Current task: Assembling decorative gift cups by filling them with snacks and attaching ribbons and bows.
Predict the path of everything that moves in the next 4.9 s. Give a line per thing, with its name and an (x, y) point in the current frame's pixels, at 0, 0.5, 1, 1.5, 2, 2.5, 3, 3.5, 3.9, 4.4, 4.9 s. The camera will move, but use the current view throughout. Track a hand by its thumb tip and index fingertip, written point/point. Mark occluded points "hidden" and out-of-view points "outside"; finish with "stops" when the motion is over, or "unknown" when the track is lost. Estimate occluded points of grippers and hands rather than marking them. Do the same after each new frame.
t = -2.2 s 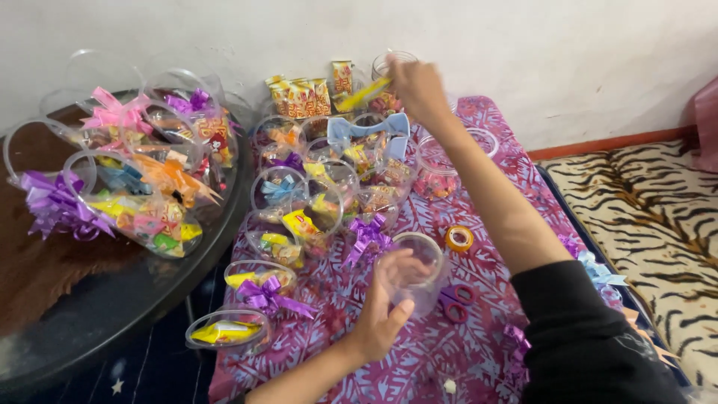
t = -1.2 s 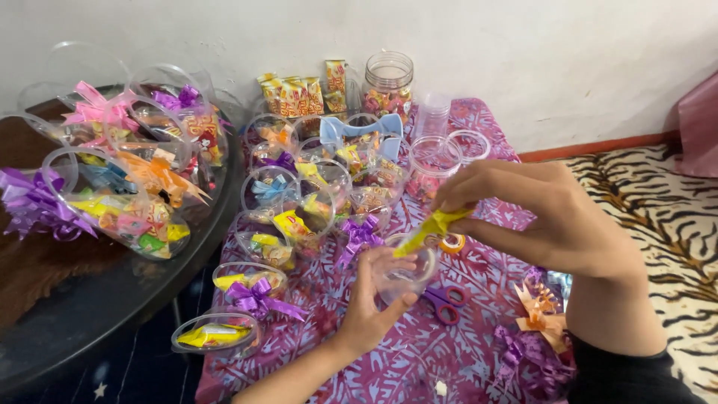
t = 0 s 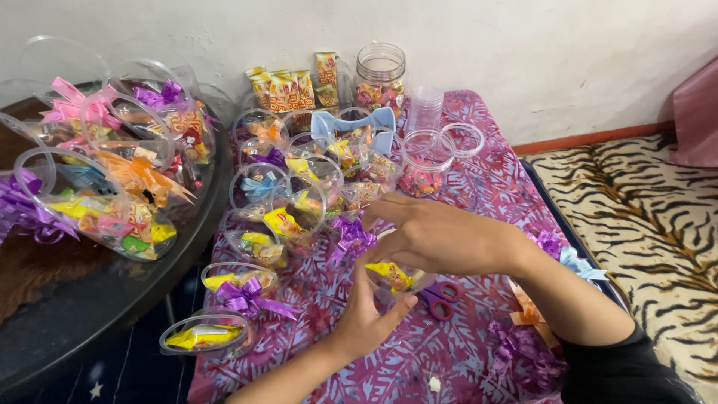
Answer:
clear rimless plastic cup: (398, 283) (397, 287) (403, 292) (400, 290) (404, 291) (417, 296) (428, 307) (426, 300) (416, 284) (408, 272) (409, 273)
yellow snack packet: (393, 275) (390, 279) (396, 283) (397, 276) (394, 282) (406, 295) (416, 306) (415, 300) (404, 282) (397, 270) (398, 271)
left hand: (410, 298)/(387, 249) (410, 303)/(385, 257) (417, 310)/(381, 248) (414, 300)/(380, 254) (414, 302)/(384, 255) (427, 326)/(402, 283) (436, 339)/(410, 301) (432, 330)/(407, 285) (427, 317)/(398, 268) (417, 297)/(388, 255) (417, 297)/(388, 253)
right hand: (394, 260)/(370, 263) (383, 262)/(372, 260) (399, 272)/(383, 273) (405, 258)/(404, 254) (405, 274)/(408, 261) (434, 239)/(404, 229) (395, 168)/(423, 182) (405, 202)/(428, 173) (431, 191)/(427, 191) (400, 188)/(435, 182) (414, 123)/(433, 146)

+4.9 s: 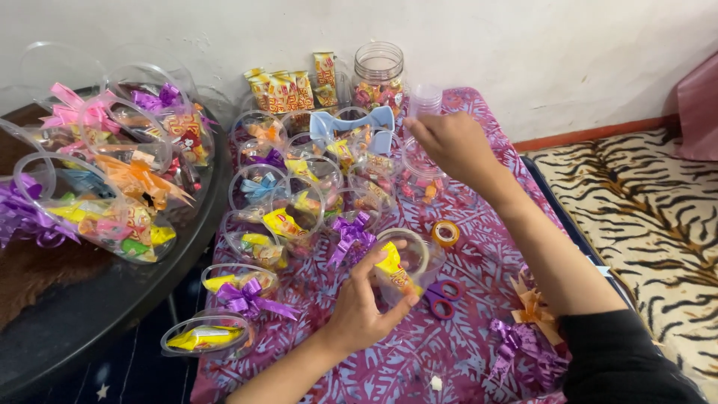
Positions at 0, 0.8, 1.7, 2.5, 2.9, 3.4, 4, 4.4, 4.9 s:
right hand: (410, 122)/(430, 145) (388, 183)/(391, 196) (435, 204)/(433, 194) (428, 200)/(439, 194) (425, 205)/(436, 196) (439, 202)/(440, 195) (440, 203)/(446, 199) (400, 170)/(435, 184) (405, 142)/(431, 170)

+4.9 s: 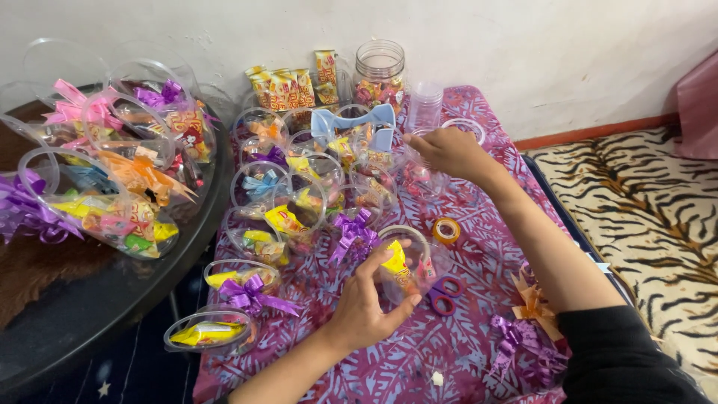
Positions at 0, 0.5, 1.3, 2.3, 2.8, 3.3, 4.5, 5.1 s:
clear rimless plastic cup: (412, 269) (408, 266) (401, 265) (389, 259) (386, 265) (388, 258) (388, 260) (393, 263)
yellow snack packet: (399, 266) (394, 263) (391, 256) (377, 247) (370, 252) (376, 252) (371, 256) (381, 259)
pink wrapped candy: (424, 273) (421, 270) (407, 274) hidden hidden hidden hidden hidden
pink wrapped candy: hidden hidden (420, 261) (398, 258) (393, 264) (394, 256) (397, 259) (401, 261)
left hand: (416, 295)/(389, 252) (416, 295)/(384, 247) (404, 289)/(380, 247) (395, 277)/(359, 227) (393, 277)/(357, 229) (392, 274)/(369, 230) (380, 266)/(375, 233) (382, 271)/(381, 243)
right hand: (406, 139)/(432, 167) (413, 118)/(432, 150) (406, 234)/(397, 237) (413, 282)/(382, 246) (410, 280)/(371, 244) (428, 283)/(369, 235) (396, 270)/(358, 251) (414, 262)/(364, 248)

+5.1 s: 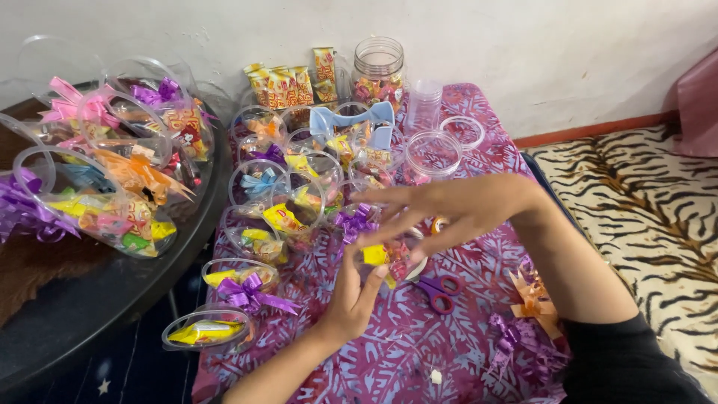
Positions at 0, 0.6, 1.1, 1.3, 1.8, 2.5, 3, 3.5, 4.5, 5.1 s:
clear rimless plastic cup: (392, 260) (391, 261) (391, 262) (391, 262) (390, 262) (390, 266) (347, 298) (318, 289) stops
yellow snack packet: (379, 257) (382, 259) (382, 260) (382, 260) (381, 260) (385, 262) (339, 299) (314, 297) stops
pink wrapped candy: (399, 259) (402, 260) (402, 261) (402, 261) (402, 261) (403, 265) (365, 287) (335, 278) stops
clear plastic ring: (461, 132) (461, 132) (464, 134) (462, 132) (462, 109) (462, 97) (376, 210) (429, 253) (431, 295) (410, 297)
left hand: (380, 269)/(380, 241) (386, 270)/(386, 244) (386, 269)/(388, 245) (385, 270)/(387, 244) (385, 270)/(385, 244) (389, 276)/(388, 245) (353, 314)/(346, 272) (343, 334)/(306, 291) (403, 333)/(392, 240) (407, 341)/(390, 248)
right hand: (412, 260)/(362, 245) (463, 137)/(460, 130) (471, 146)/(466, 143) (468, 140)/(468, 139) (483, 105)/(484, 104) (491, 70)/(486, 63) (406, 187)/(404, 191) (451, 258)/(448, 256) (462, 266)/(465, 219) (441, 306)/(407, 264)

